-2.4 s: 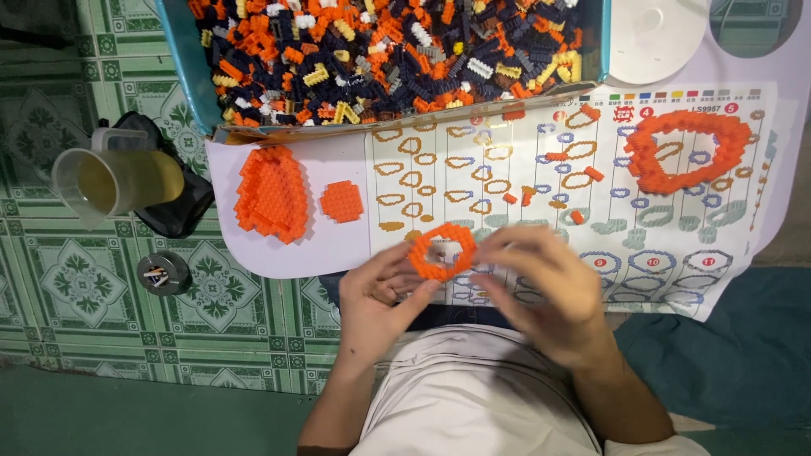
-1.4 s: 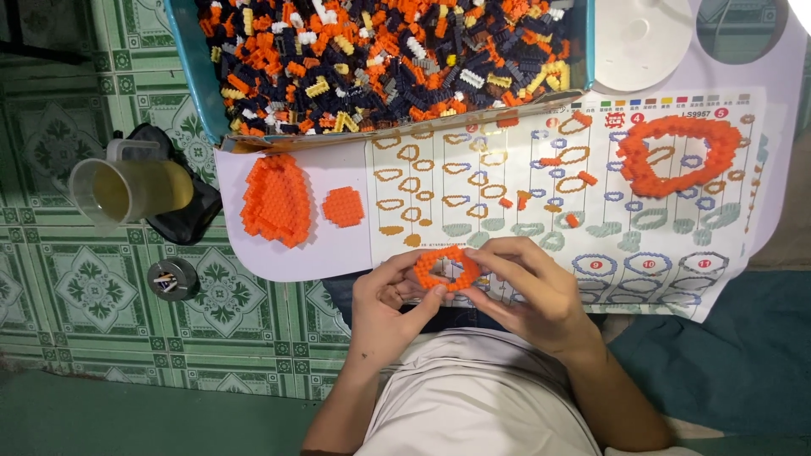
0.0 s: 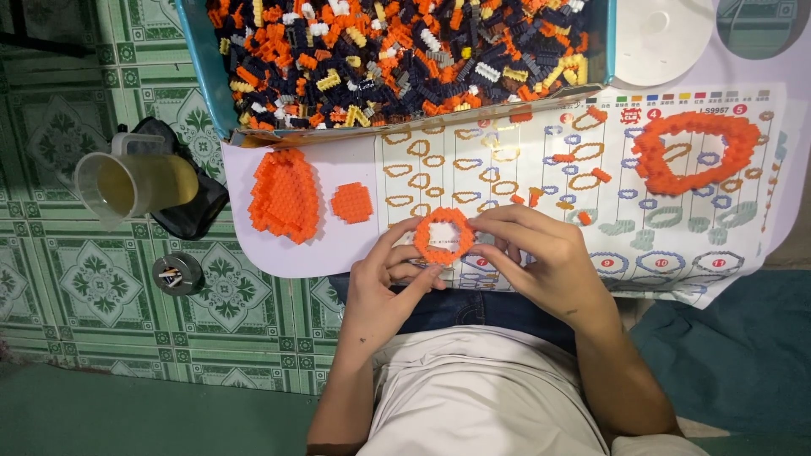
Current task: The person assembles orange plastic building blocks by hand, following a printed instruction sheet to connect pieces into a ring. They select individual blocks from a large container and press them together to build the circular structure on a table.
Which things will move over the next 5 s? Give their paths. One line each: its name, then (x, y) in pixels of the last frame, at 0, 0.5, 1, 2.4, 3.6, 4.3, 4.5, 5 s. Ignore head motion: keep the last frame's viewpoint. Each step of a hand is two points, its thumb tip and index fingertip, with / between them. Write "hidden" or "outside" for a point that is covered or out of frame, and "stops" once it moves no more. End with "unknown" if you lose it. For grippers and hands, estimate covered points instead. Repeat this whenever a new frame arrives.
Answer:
small orange block ring: (444, 237) (446, 239) (446, 242) (484, 269) (484, 242) (409, 242) (408, 239) (368, 220)
left hand: (435, 272)/(418, 220) (445, 276)/(419, 230) (447, 278)/(417, 236) (466, 309)/(462, 245) (369, 231)/(359, 197) (362, 234)/(351, 206) (377, 244)/(373, 218) (378, 250)/(364, 215)
right hand: (480, 243)/(471, 225) (483, 243)/(472, 226) (483, 243)/(471, 225) (516, 295)/(497, 271) (494, 275)/(490, 245) (431, 267)/(407, 242) (426, 263)/(402, 233) (426, 281)/(418, 250)

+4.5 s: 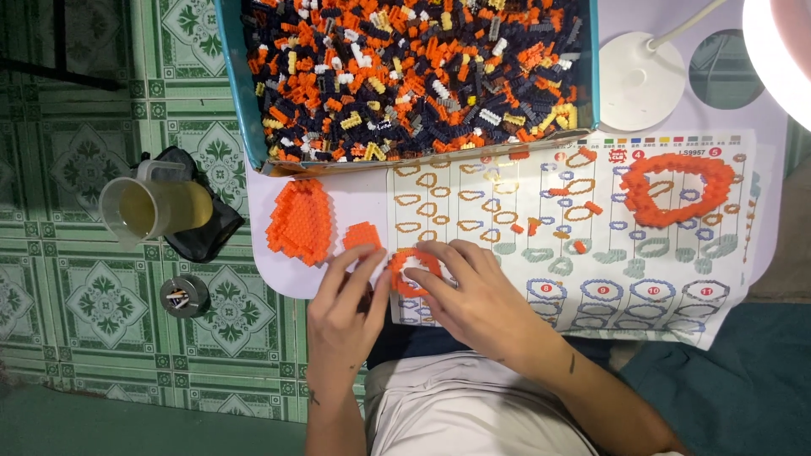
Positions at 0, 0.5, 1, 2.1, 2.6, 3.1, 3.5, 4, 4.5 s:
small orange block ring: (414, 272) (378, 254) (365, 229) stops
small orange brick: (532, 227) (532, 227) (532, 227) (532, 227) (532, 227) (519, 261) (459, 288) (460, 294) (472, 294)
small orange brick: (559, 193) (559, 193) (559, 193) (559, 193) (559, 193) (555, 204) (509, 270) (486, 289) (481, 286)
left hand: (385, 277)/(382, 252) (385, 283)/(374, 250) (372, 258)/(358, 233) (429, 274)/(427, 246) (516, 253)/(527, 235) (520, 260)/(517, 251) (457, 300)/(453, 286) (459, 306)/(461, 291) (471, 305)/(468, 292)
right hand: (430, 295)/(409, 267) (430, 313)/(423, 283) (542, 282)/(539, 261) (483, 304)/(472, 273) (566, 241)/(560, 229) (559, 211)/(554, 204) (512, 288)/(502, 258) (494, 300)/(494, 283) (482, 293)/(482, 276)

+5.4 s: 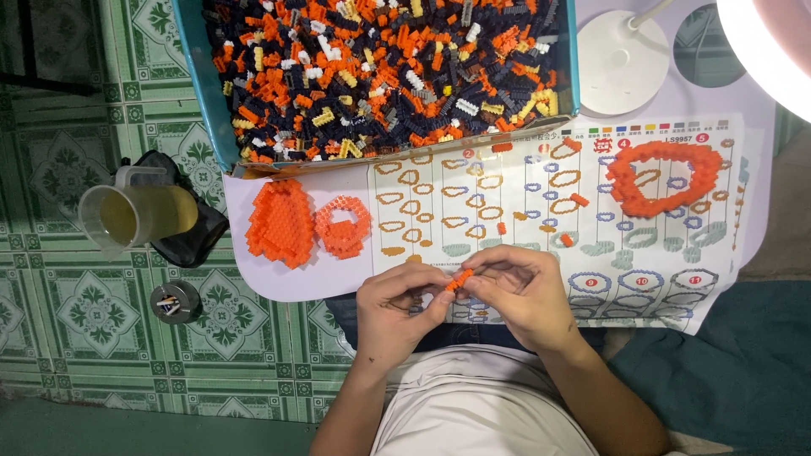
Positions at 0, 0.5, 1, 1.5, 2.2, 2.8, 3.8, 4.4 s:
small orange brick: (455, 284) (450, 284) (414, 279) (417, 275) (415, 259) stops
small orange brick: (465, 275) (457, 276) (418, 283) (426, 279) (425, 263) stops
short orange brick: (566, 239) (566, 239) (555, 239) (509, 250) (442, 264) (443, 261) (430, 260) (429, 258)
left hand: (454, 295)/(452, 282) (448, 301)/(446, 282) (413, 295)/(414, 277) (425, 290)/(420, 268) (419, 270)/(417, 251) stops
right hand: (463, 284)/(464, 266) (461, 293)/(460, 273) (555, 257)/(560, 233) (526, 281)/(510, 255) (448, 268)/(439, 258) (451, 265)/(443, 253) (440, 266)/(433, 256) (439, 264)/(429, 253)

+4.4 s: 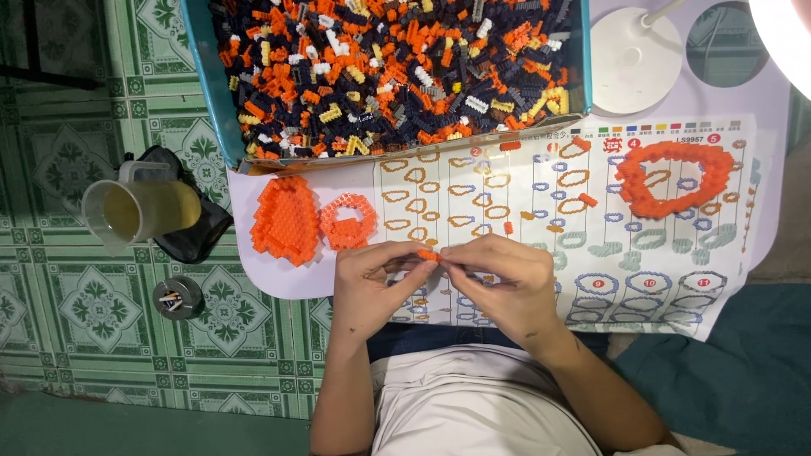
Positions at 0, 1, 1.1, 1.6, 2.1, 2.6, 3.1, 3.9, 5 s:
short orange brick: (508, 227) (508, 227) (508, 227) (511, 224) (504, 227) (454, 256) (444, 256) stops
left hand: (432, 267)/(425, 249) (435, 273)/(431, 261) (435, 276)/(433, 264) (433, 274)/(431, 264) (430, 272)/(428, 263) (427, 264)/(426, 245) stops
right hand: (448, 265)/(439, 254) (449, 273)/(440, 272) (452, 272)/(441, 273) (514, 226)/(512, 219) (508, 233)/(503, 221) (461, 264)/(454, 252) (455, 265)/(445, 248) stops

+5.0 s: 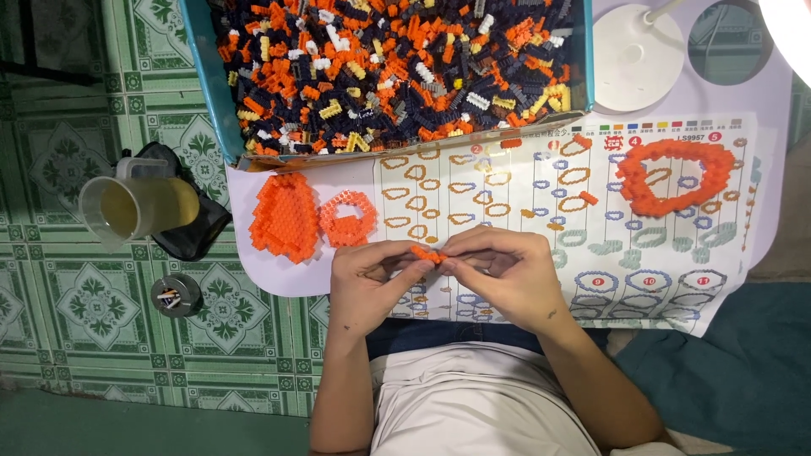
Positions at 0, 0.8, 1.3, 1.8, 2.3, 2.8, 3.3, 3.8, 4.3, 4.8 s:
small orange brick: (419, 252) (419, 253) (414, 251) (402, 223) (410, 213) (427, 228) stops
small orange brick: (428, 256) (428, 255) (424, 255) (412, 229) (418, 222) (435, 238) stops
short orange brick: (436, 260) (434, 257) (432, 257) (421, 231) (429, 227) (447, 240) stops
short orange brick: (441, 257) hidden hidden hidden hidden (452, 239) stops
left hand: (432, 265)/(425, 247) (431, 264)/(427, 249) (436, 262)/(432, 250) (420, 239)/(410, 225) (425, 235)/(413, 200) (415, 247)/(416, 214) (342, 217)/(339, 192) (432, 256)/(432, 236) (345, 117)/(310, 25) outside
right hand: (450, 266)/(445, 252) (444, 265)/(439, 251) (447, 268)/(442, 263) (424, 70)/(399, 24) (353, 61)/(332, 39) (398, 16)/outside outside (399, 8)/outside (408, 84)/(380, 33) outside

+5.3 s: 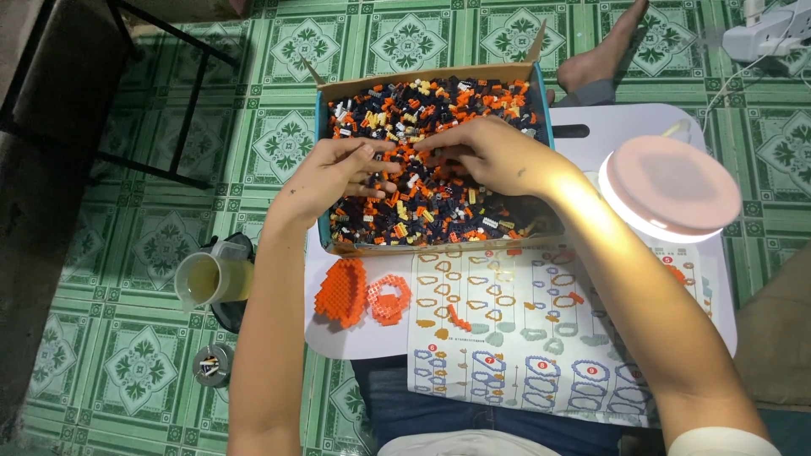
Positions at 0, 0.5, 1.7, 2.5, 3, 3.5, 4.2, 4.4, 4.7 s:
small orange brick: (452, 313) (452, 313) (452, 313) (452, 313) (452, 313) (452, 313) (452, 324) (449, 333) (462, 358)
small orange brick: (457, 320) (457, 320) (457, 320) (457, 320) (457, 320) (457, 320) (463, 342) (465, 349) (468, 357)
short orange brick: (466, 327) (466, 327) (466, 327) (466, 327) (466, 327) (466, 327) (464, 340) (464, 351) hidden
left hand: (367, 148)/(390, 148) (380, 187)/(396, 139) (402, 237)/(414, 177) (388, 179)/(401, 178) (385, 173)/(404, 176) (377, 187)/(388, 162) (461, 350)/(459, 339) (465, 360)/(463, 347) (468, 374)/(466, 360)
right hand: (460, 158)/(421, 147) (460, 157)/(421, 144) (446, 232)/(419, 201) (422, 184)/(413, 186) (441, 171)/(424, 183) (430, 197)/(416, 186) (481, 243)/(479, 236) (525, 307)/(518, 291) (515, 350)/(511, 345)

